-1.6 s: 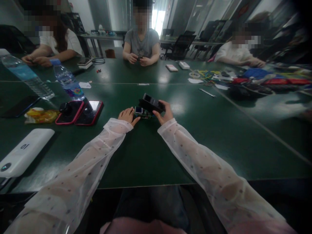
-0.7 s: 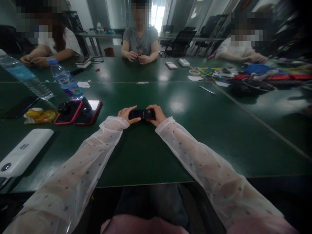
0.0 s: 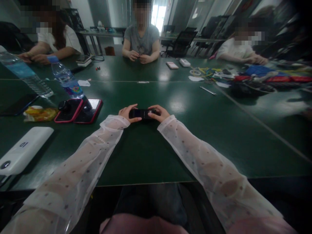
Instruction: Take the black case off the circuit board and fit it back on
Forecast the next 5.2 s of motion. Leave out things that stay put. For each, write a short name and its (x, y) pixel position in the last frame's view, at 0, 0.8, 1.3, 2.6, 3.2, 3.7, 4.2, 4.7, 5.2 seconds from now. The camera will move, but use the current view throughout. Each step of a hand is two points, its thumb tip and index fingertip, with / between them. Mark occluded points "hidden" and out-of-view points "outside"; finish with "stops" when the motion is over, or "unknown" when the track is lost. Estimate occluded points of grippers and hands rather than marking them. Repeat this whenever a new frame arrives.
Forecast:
black plastic case: (143, 114) (145, 110) (147, 108) (162, 104) (162, 102) (162, 104) (162, 104) (149, 106) (146, 110)
green circuit board with small screen: hidden hidden (142, 116) (146, 111) (145, 111) (146, 111) (146, 111) (143, 113) hidden
left hand: (141, 119)/(137, 105) (139, 118)/(135, 105) (139, 118)/(135, 106) (138, 118)/(136, 109) (138, 116)/(136, 109) (138, 115)/(136, 110) (136, 114)/(136, 110) (136, 114)/(135, 110) (139, 116)/(135, 102)
right hand: (148, 114)/(149, 109) (149, 110)/(151, 108) (148, 114)/(152, 105) (161, 104)/(164, 99) (152, 111)/(154, 105) (163, 108)/(171, 98) (163, 108)/(169, 100) (151, 112)/(155, 101) (150, 118)/(151, 106)

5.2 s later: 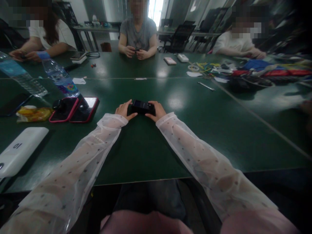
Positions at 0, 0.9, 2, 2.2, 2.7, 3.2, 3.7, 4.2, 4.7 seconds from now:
black plastic case: (143, 107) (142, 108) (145, 107) (153, 95) (157, 101) (157, 101) (157, 101) (143, 106) (142, 110)
left hand: (136, 114)/(131, 100) (137, 114)/(132, 105) (135, 107)/(131, 106) (137, 111)/(132, 106) (138, 114)/(132, 107) (138, 115)/(132, 107) (137, 116)/(132, 107) (136, 116)/(132, 106) (137, 117)/(132, 102)
right hand: (147, 115)/(147, 103) (147, 115)/(147, 102) (146, 115)/(149, 104) (153, 105)/(159, 96) (158, 108)/(164, 98) (158, 108)/(163, 98) (159, 106)/(164, 97) (146, 112)/(149, 100) (146, 117)/(146, 106)

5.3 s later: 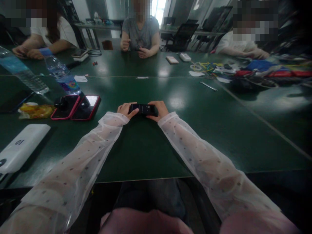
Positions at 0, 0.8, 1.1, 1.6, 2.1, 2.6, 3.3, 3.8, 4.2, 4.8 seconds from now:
black plastic case: (143, 109) (142, 111) (143, 112) (143, 108) (147, 104) (159, 101) (158, 101) (158, 101) (160, 95) (146, 104)
left hand: (138, 109)/(136, 104) (140, 111)/(137, 105) (141, 116)/(137, 104) (140, 117)/(134, 98) (138, 116)/(134, 99) stops
right hand: (148, 116)/(148, 105) (150, 109)/(152, 105) (149, 110)/(154, 105) (151, 106)/(152, 105) (150, 108)/(152, 100) (159, 105)/(164, 97) (159, 104)/(165, 96) (158, 107)/(164, 97) (161, 103)/(167, 93) (149, 112)/(151, 100)

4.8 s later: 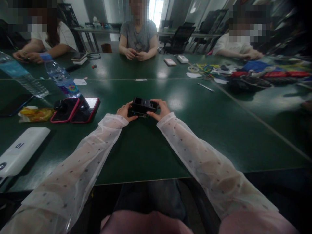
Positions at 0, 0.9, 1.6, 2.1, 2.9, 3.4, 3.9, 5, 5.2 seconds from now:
black plastic case: (144, 106) (141, 114) (142, 115) (142, 114) (143, 111) (156, 99) (154, 103) stops
right hand: (147, 114)/(149, 102) (147, 120)/(145, 109) (144, 117)/(146, 109) (144, 115)/(146, 109) (144, 117)/(147, 106) (155, 105)/(163, 98) (154, 110)/(160, 100) stops

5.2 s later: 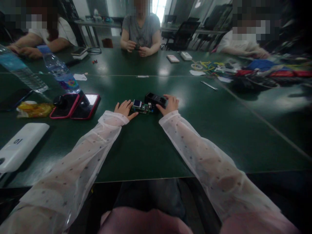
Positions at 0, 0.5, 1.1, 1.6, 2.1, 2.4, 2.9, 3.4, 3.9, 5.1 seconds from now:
black plastic case: (156, 101) (157, 100) (146, 103) (144, 109) (142, 111) (142, 111) (143, 107) (144, 107) (161, 95) (159, 99)
right hand: (157, 106)/(163, 96) (158, 105)/(163, 96) (149, 110)/(151, 98) (148, 116)/(148, 105) (146, 113)/(148, 106) (147, 114)/(148, 107) (147, 109)/(149, 106) (146, 112)/(150, 103) (162, 100)/(169, 94) (160, 107)/(165, 97)

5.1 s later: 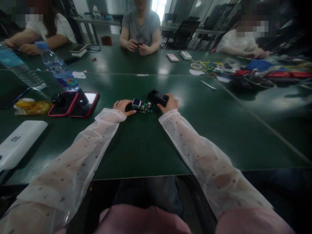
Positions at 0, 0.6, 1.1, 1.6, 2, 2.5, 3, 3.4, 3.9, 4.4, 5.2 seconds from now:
black plastic case: (158, 98) (149, 95) (142, 107) (142, 108) (142, 109) (142, 109) (142, 110) (142, 109) (142, 109) (142, 108) (143, 105)
left hand: (135, 111)/(133, 103) (135, 112)/(133, 104) (135, 107)/(131, 97) (134, 105)/(133, 101) (135, 107)/(133, 101) (135, 107)/(133, 102) (135, 108)/(134, 102) (136, 109)/(134, 103) (135, 108)/(134, 103) (134, 105)/(134, 102) (133, 102)/(131, 101)
right hand: (159, 106)/(165, 96) (150, 104)/(157, 91) (147, 114)/(147, 102) (150, 105)/(150, 101) (150, 106)/(149, 101) (151, 104)/(150, 102) (152, 105)/(150, 102) (152, 105)/(151, 102) (151, 104)/(150, 104) (152, 102)/(150, 103) (152, 102)/(150, 101)

